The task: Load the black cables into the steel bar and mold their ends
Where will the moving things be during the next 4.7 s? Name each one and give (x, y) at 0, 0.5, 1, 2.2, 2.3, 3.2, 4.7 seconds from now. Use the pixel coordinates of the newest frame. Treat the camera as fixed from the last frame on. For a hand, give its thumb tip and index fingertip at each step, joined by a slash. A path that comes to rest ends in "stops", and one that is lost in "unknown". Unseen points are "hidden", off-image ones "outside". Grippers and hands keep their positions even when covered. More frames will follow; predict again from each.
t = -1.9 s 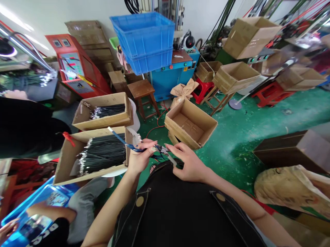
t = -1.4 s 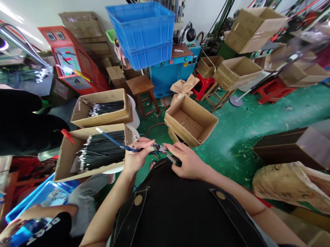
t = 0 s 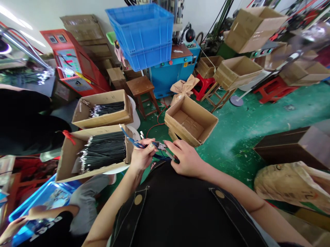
bunch of blue cables: (141, 145) (140, 146) (138, 142) (137, 155) (137, 157) (136, 150) (144, 144)
left hand: (156, 145)/(153, 141) (153, 145)/(152, 142) (154, 141)/(154, 142) (154, 149)/(154, 149) (153, 150)/(154, 149) (152, 145)/(152, 144) (158, 136)/(160, 138)
right hand: (174, 159)/(164, 142) (171, 164)/(161, 160) (175, 156)/(164, 141) (172, 163)/(168, 139) (172, 163)/(167, 140) (177, 161)/(170, 140) (175, 158)/(168, 144)

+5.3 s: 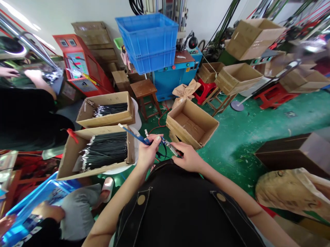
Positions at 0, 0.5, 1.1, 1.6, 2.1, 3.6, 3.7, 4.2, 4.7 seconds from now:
bunch of blue cables: (148, 143) (150, 140) (152, 137) (153, 136) (157, 138) (152, 140) (152, 140) (144, 146) (127, 150)
small cutting pliers: (173, 149) (173, 148) (172, 147) (170, 145) (176, 149) (169, 149) (170, 149) (178, 147) (159, 154)
right hand: (175, 157)/(168, 149) (174, 156)/(171, 154) (172, 157)/(166, 154) (173, 155)/(169, 140) (179, 159)/(173, 156) (171, 157)/(168, 143) (172, 158)/(167, 147) (179, 155)/(176, 143) (162, 169)/(157, 149)

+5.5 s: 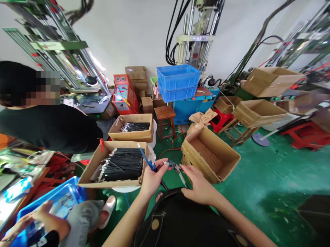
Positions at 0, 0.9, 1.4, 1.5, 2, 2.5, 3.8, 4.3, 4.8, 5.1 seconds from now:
bunch of blue cables: (154, 168) (157, 167) (159, 168) (158, 167) (159, 167) (158, 165) (154, 163) (138, 166) (113, 181) (97, 190)
small cutting pliers: (180, 174) (179, 174) (181, 177) (182, 177) (182, 176) (183, 175) (177, 169) (166, 170) (142, 179) (126, 186)
left hand: (168, 164)/(167, 159) (172, 166)/(171, 167) (173, 168)/(172, 170) (173, 168)/(171, 170) (175, 168)/(172, 170) (172, 167)/(171, 167) (166, 159)/(167, 163) (145, 161)/(153, 163) unknown
right hand: (187, 191)/(180, 166) (185, 191)/(180, 164) (187, 191)/(182, 166) (187, 191)/(183, 167) (189, 190)/(183, 167) (192, 186)/(182, 168) (185, 178)/(176, 164) (167, 179)/(163, 171) unknown

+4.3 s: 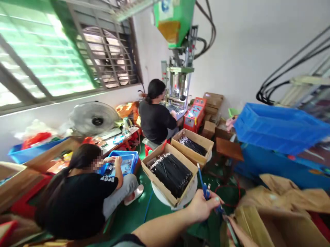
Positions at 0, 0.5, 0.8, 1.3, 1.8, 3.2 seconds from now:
bunch of blue cables: (207, 194) (179, 186) (165, 182) (146, 177) (150, 175) (206, 185)
small cutting pliers: (229, 226) (199, 209) (184, 200) (161, 187) (167, 187) (238, 184)

